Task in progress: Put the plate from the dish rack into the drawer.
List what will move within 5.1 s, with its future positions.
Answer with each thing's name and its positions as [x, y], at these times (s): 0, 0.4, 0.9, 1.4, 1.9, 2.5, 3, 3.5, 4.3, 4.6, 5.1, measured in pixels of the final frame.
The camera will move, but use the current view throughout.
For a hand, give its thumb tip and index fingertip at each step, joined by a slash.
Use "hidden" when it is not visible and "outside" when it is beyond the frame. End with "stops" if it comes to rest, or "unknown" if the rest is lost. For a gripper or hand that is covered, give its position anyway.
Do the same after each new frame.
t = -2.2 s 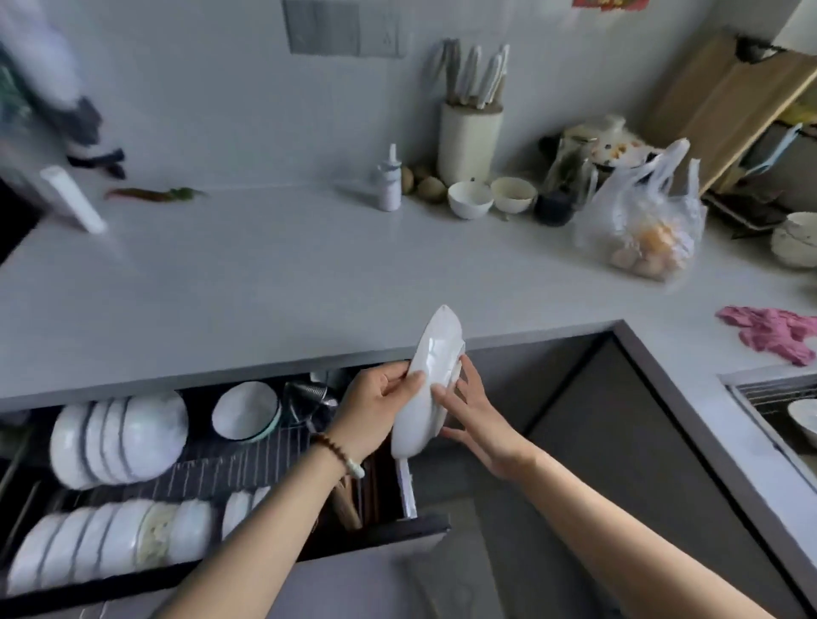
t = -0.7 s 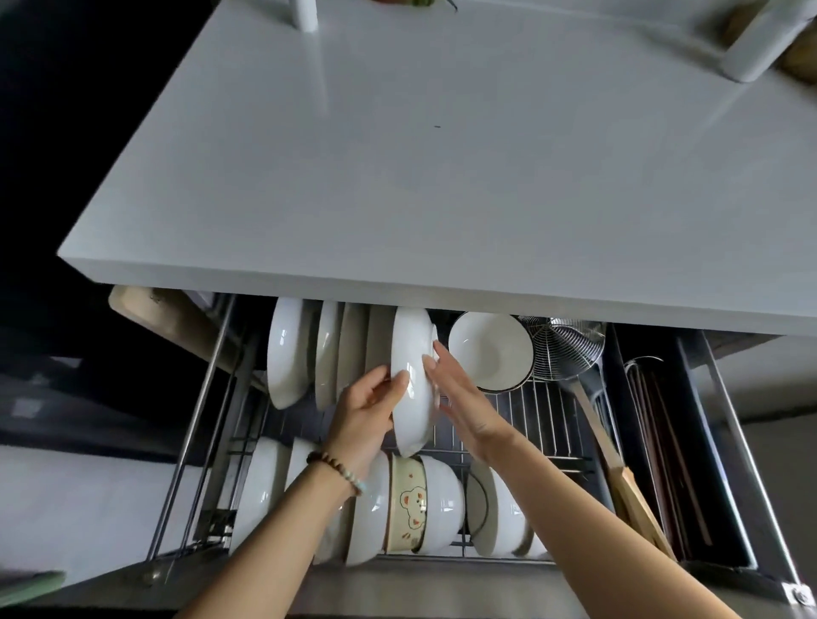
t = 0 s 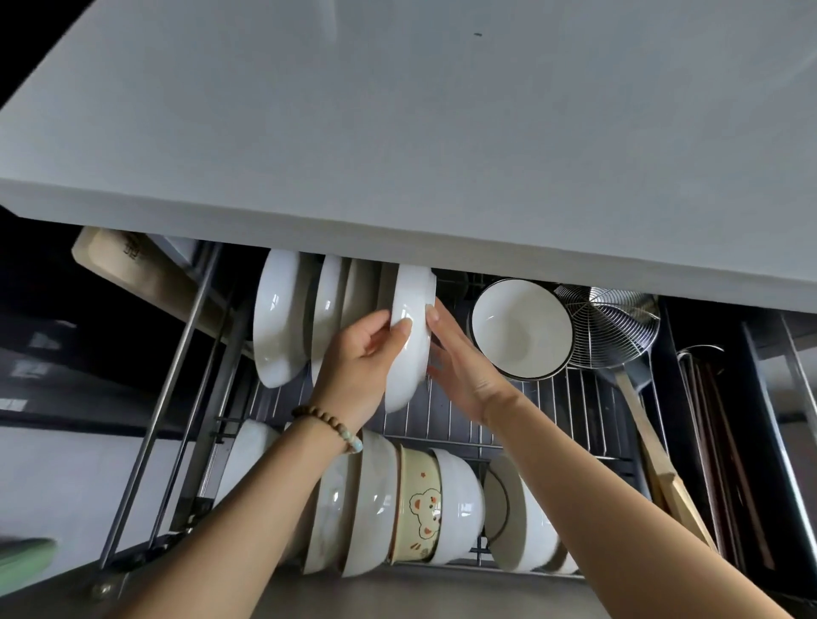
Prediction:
white plate: [408, 336] [412, 331] [414, 328] [415, 331] [428, 318] stops
left hand: [416, 318]/[423, 327] [411, 323]/[427, 322] [413, 335]/[409, 297] [405, 340]/[404, 309] [624, 434]/[582, 287] unknown
right hand: [421, 313]/[410, 296] [420, 309]/[405, 304] [420, 302]/[402, 303] [407, 326]/[414, 302] [718, 458]/[717, 369] unknown

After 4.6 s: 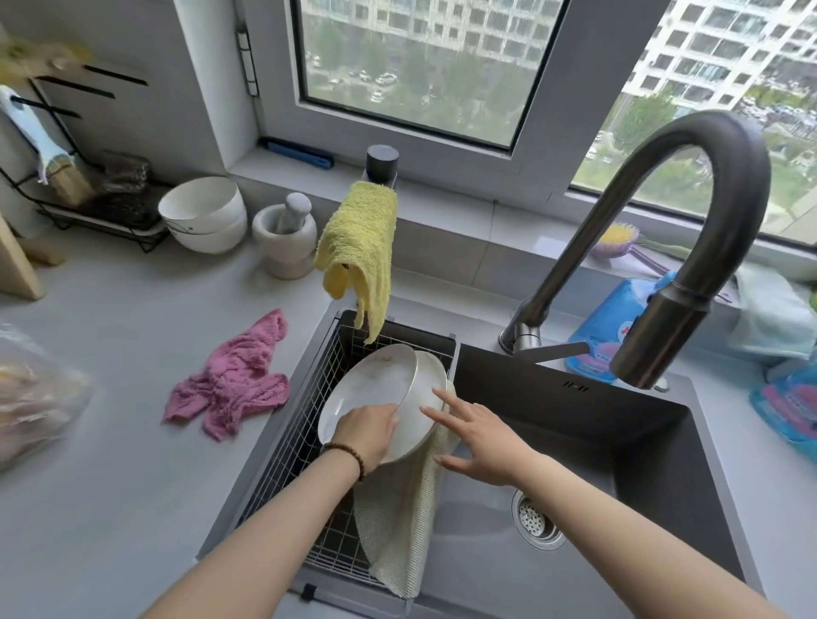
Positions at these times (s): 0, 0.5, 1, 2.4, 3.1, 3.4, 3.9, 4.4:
white plate: [368, 396] [348, 403] outside hidden hidden hidden hidden hidden
left hand: [395, 410]/[392, 422] [338, 410]/[337, 435] outside unknown
right hand: [433, 457]/[419, 402] [402, 456]/[402, 395] outside/[214, 535] unknown

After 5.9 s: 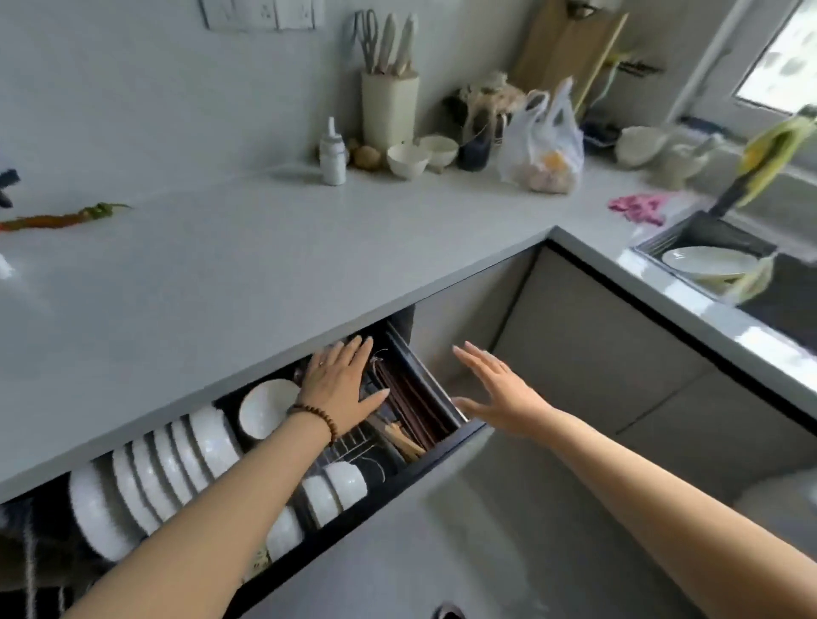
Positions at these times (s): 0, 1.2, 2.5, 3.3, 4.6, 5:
white plate: [710, 262] [710, 262] [718, 253] [754, 201] [293, 480] [245, 473]
left hand: [390, 382]/[370, 329] [721, 260]/[709, 245] [704, 271]/[706, 272] [765, 188]/[759, 199] [267, 472]/[282, 479] [224, 464]/[239, 479]
right hand: [451, 400]/[454, 345] [756, 268]/[768, 253] [745, 278]/[753, 265] [775, 205]/[766, 219] [274, 458]/[284, 409] [233, 453]/[244, 418]

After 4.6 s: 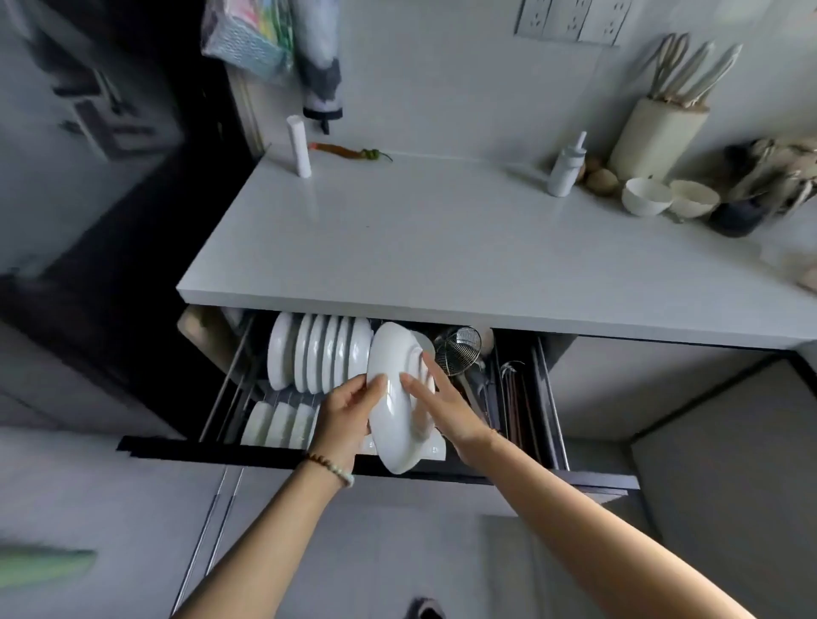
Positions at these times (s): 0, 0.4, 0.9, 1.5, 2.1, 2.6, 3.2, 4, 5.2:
white plate: [398, 397] [364, 368] [351, 351] [348, 346] [357, 345] [359, 348] [361, 347] [351, 341] [351, 341]
pull-out dish drawer: [383, 408] [383, 408] [383, 408] [383, 408] [383, 408] [383, 408] [383, 408] [383, 408] [382, 380]
left hand: [387, 378]/[392, 391] [360, 359]/[361, 378] [355, 348]/[356, 364] [356, 345]/[357, 354] [364, 341]/[366, 351] [368, 346]/[373, 351] [368, 355]/[365, 344] [352, 373]/[342, 339] [324, 408]/[327, 375]
right hand: [396, 370]/[417, 347] [367, 357]/[384, 341] [364, 349]/[377, 340] [362, 338]/[372, 332] [371, 335]/[374, 334] [374, 344]/[372, 341] [369, 344]/[378, 341] [365, 371]/[380, 347] [361, 446]/[360, 400]

